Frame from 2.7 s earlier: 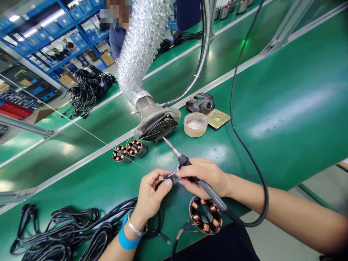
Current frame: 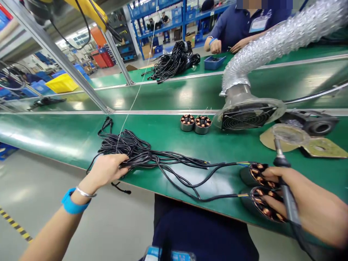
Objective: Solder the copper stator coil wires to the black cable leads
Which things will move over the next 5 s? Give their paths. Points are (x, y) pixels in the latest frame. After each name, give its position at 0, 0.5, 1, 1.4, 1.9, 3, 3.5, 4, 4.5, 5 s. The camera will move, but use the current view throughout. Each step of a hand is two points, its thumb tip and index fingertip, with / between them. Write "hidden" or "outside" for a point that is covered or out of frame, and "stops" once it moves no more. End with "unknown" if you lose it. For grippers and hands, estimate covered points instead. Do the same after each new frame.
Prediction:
soldering iron: hidden (291, 199) (217, 105) (190, 75) hidden (276, 160) (254, 159) (277, 168) (273, 167) (272, 167)
copper coil stator: hidden (272, 209) (200, 115) (184, 86) (192, 83) stops
copper coil stator: hidden (264, 181) (198, 95) (186, 81) (196, 77) (163, 86) stops
copper coil stator: (203, 125) (203, 125) (203, 125) (203, 125) (203, 125) (213, 143) (237, 159) (249, 166) stops
bunch of black power cables: (139, 159) (134, 170) (118, 65) (151, 81) (154, 86) stops
thin silver solder wire: (133, 102) (130, 96) (133, 89) (135, 85) (137, 80) (206, 115) (222, 121) (215, 121) (224, 115) (220, 118)
left hand: (129, 166)/(129, 162) (116, 173)/(112, 173) (107, 72)/(101, 74) (143, 88)/(142, 84) (132, 107)/(133, 114) (210, 136)/(205, 133) (232, 151)/(239, 154) (236, 155)/(231, 162) (243, 145)/(235, 151) (232, 153)/(229, 159)

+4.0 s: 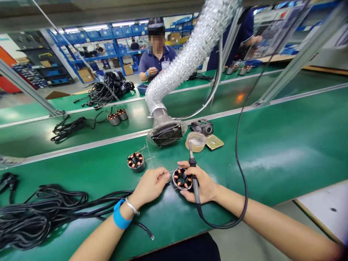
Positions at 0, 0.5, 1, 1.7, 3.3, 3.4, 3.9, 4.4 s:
soldering iron: (194, 176) (193, 176) (191, 176) (190, 177) hidden (194, 177) (194, 178) (196, 169)
copper coil stator: (182, 179) (183, 182) (183, 182) (182, 182) hidden (188, 183) (186, 181) (187, 180)
black power cable: hidden hidden hidden hidden (11, 215) (34, 207) (78, 192) (81, 190)
thin silver solder wire: (147, 147) (149, 143) (149, 144) (151, 146) (105, 137) (115, 131) (147, 148) (119, 108)
left hand: (169, 175)/(170, 181) (168, 166)/(166, 173) (165, 175)/(165, 182) (172, 176)/(166, 187) (87, 188)/(92, 189) (99, 190)/(103, 191) (162, 188)/(160, 187) (172, 182)/(166, 182)

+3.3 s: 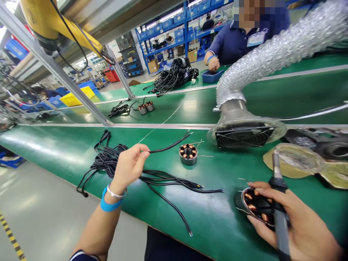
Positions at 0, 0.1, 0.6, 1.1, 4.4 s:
soldering iron: hidden (278, 206) (279, 207) (300, 200) hidden
copper coil stator: hidden (256, 206) (256, 202) (263, 203) hidden
black power cable: (111, 152) (121, 154) (141, 156) (145, 155) (135, 157)
thin silver solder wire: (169, 118) (179, 114) (204, 141) (189, 90) hidden
left hand: (148, 156)/(150, 158) (157, 161)/(158, 164) (214, 191)/(209, 188) (236, 192)/(225, 188) (226, 179)/(219, 183)

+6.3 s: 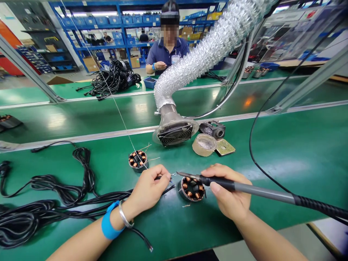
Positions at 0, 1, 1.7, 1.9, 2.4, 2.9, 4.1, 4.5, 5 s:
soldering iron: (231, 185) (221, 204) (225, 205) (225, 204) (223, 200) (197, 186) (207, 184) (241, 195) (235, 198)
left hand: (170, 174)/(166, 182) (171, 175)/(168, 184) (171, 176)/(168, 185) (170, 176)/(167, 184) (171, 176)/(167, 185) (176, 182)/(170, 190) (174, 178)/(168, 185) stops
right hand: (211, 183)/(204, 176) (207, 200)/(196, 192) (212, 203)/(201, 193) (213, 202)/(202, 191) (210, 196)/(202, 182) (185, 181)/(179, 180) (195, 179)/(188, 171) (221, 193)/(212, 184) (216, 196)/(206, 189)

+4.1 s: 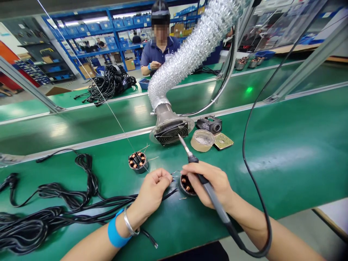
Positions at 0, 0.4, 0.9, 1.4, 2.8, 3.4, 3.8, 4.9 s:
soldering iron: (203, 179) (235, 187) (228, 190) (226, 205) (193, 179) (192, 177) (191, 176) (196, 179)
copper coil stator: (189, 183) (190, 183) (190, 183) (190, 183) (182, 189) (183, 187) (183, 186) (186, 178)
black power cable: (87, 190) (87, 188) (87, 189) (88, 188) (64, 201) (69, 202) (66, 204) (86, 190)
thin silver solder wire: (110, 109) (112, 112) (115, 113) (116, 115) (115, 97) (115, 96) (115, 101) (119, 106)
left hand: (172, 176)/(168, 183) (171, 177)/(168, 184) (173, 176)/(169, 183) (175, 176)/(169, 184) (175, 185)/(172, 190) (175, 182)/(173, 187) (172, 181)/(171, 186) (174, 178)/(166, 185)
right hand: (192, 175)/(184, 168) (216, 186)/(206, 179) (211, 190)/(201, 184) (213, 202)/(199, 197) (186, 188)/(181, 188) unknown

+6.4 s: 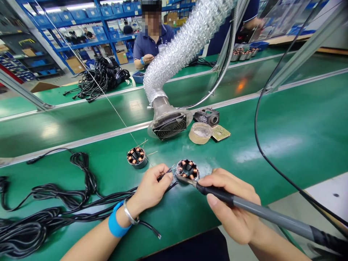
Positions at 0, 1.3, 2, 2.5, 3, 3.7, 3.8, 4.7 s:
soldering iron: (228, 198) (232, 212) (233, 158) (192, 176) (196, 174) stops
black power cable: (84, 188) (85, 189) (80, 192) (73, 197) (81, 190) (90, 186) (90, 186) (87, 187)
thin silver solder wire: (113, 107) (114, 108) (115, 109) (105, 99) (108, 99) (105, 100) (105, 97) (107, 97)
left hand: (171, 173)/(165, 182) (173, 175)/(169, 183) (173, 175)/(167, 184) (172, 176)/(167, 182) (178, 174)/(170, 177) (178, 172)/(171, 180) (179, 173)/(171, 179) (176, 166)/(172, 172)
right hand: (212, 193)/(202, 187) (215, 204)/(205, 194) (219, 150)/(222, 138) (182, 180)/(178, 178) (185, 174)/(182, 173) stops

